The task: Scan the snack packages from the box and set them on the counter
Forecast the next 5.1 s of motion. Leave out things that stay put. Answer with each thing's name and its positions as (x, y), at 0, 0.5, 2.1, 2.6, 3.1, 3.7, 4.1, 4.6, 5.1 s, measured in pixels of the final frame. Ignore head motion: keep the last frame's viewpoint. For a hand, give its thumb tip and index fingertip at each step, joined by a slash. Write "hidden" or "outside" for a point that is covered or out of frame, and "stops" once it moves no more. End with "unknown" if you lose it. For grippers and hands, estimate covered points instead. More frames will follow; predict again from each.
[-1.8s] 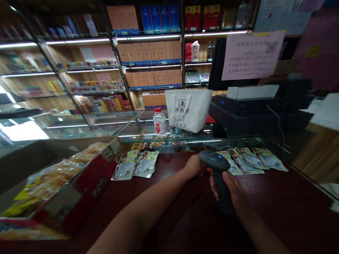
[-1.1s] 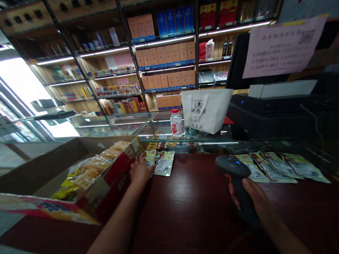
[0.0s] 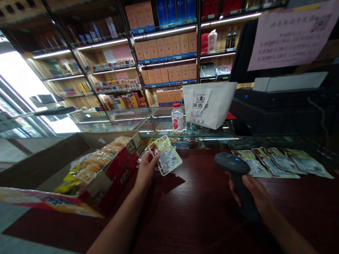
black handheld barcode scanner: (237, 179) (234, 179) (236, 177) (248, 170) (248, 174) (241, 174) (241, 177) (241, 177) (226, 185)
green and silver snack packet: (166, 155) (194, 145) (213, 148) (265, 159) stops
green and silver snack packet: (165, 157) (165, 157) (165, 157) (165, 157) (165, 157) (171, 157) (171, 161) (180, 156) (183, 150)
left hand: (163, 155)/(161, 155) (187, 144)/(185, 147) (207, 150)/(206, 151) unknown
right hand: (240, 174)/(230, 175) (238, 178)/(231, 187) (240, 175)/(230, 181) (258, 167)/(234, 168) (255, 169)/(237, 171) (247, 169)/(227, 170) (247, 170)/(232, 172) (245, 171)/(231, 173) (230, 181)/(223, 193)

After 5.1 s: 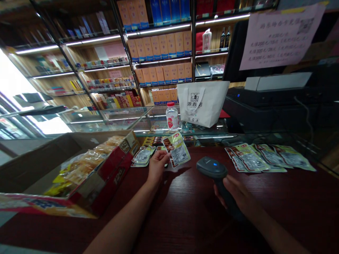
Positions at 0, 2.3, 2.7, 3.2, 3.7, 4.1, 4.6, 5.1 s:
black handheld barcode scanner: (218, 181) (243, 174) (234, 177) (232, 177) (230, 178) (228, 178) (223, 179) (223, 179)
green and silver snack packet: (177, 149) (251, 157) stops
green and silver snack packet: hidden (167, 155) (165, 154) (171, 160) (176, 162) (182, 154) (182, 150) (184, 150)
left hand: (172, 154)/(167, 155) (221, 153)/(219, 155) (170, 162)/(166, 156) (174, 162)/(164, 154) (175, 159)/(169, 160) (177, 152)/(174, 155) stops
right hand: (222, 177)/(215, 189) (254, 163)/(227, 170) (242, 167)/(220, 174) (238, 167)/(219, 173) (236, 168)/(217, 174) (232, 169)/(216, 175) (225, 174)/(216, 180) (226, 173)/(217, 180)

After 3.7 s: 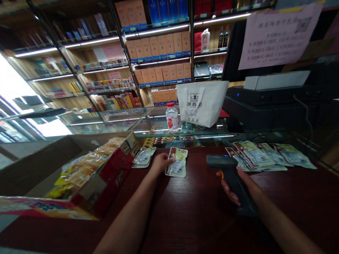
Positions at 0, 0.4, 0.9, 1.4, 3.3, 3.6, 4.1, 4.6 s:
black handheld barcode scanner: (230, 177) (228, 177) (224, 179) (224, 178) (247, 171) (240, 174) stops
green and silver snack packet: (177, 162) (182, 154) (183, 151) (184, 151) hidden (245, 156) stops
left hand: (176, 160)/(169, 161) (177, 152)/(174, 156) stops
right hand: (236, 167)/(218, 174) (232, 169)/(217, 175) (226, 173)/(217, 179) (227, 173)/(218, 180) (255, 161)/(233, 167) (248, 166)/(227, 171) (243, 165)/(225, 171) (243, 165)/(224, 171)

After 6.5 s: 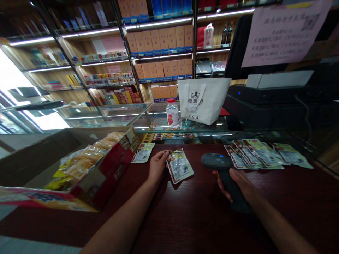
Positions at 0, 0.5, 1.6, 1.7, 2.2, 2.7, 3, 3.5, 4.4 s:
black handheld barcode scanner: (225, 176) (219, 179) (224, 175) (228, 174) (232, 169) (235, 172) (231, 174) (230, 174) (223, 174)
green and silver snack packet: (180, 166) (179, 159) (197, 161) (206, 157) (229, 149) stops
green and silver snack packet: (143, 152) (143, 152) (143, 152) (143, 152) (143, 152) (143, 152) (148, 153) (163, 161) (178, 148)
left hand: (170, 152)/(171, 151) (167, 151)/(168, 147) (185, 151)/(184, 150) (195, 149)/(195, 148) (217, 143)/(218, 142) (181, 155)/(180, 146) (159, 162)/(151, 155) (165, 160)/(158, 156) (174, 151)/(171, 151)
right hand: (227, 168)/(214, 171) (221, 175)/(218, 189) (229, 166)/(213, 174) (234, 164)/(215, 171) (239, 159)/(221, 167) (240, 162)/(222, 169) (237, 163)/(219, 170) (235, 164)/(218, 171) (226, 166)/(212, 167)

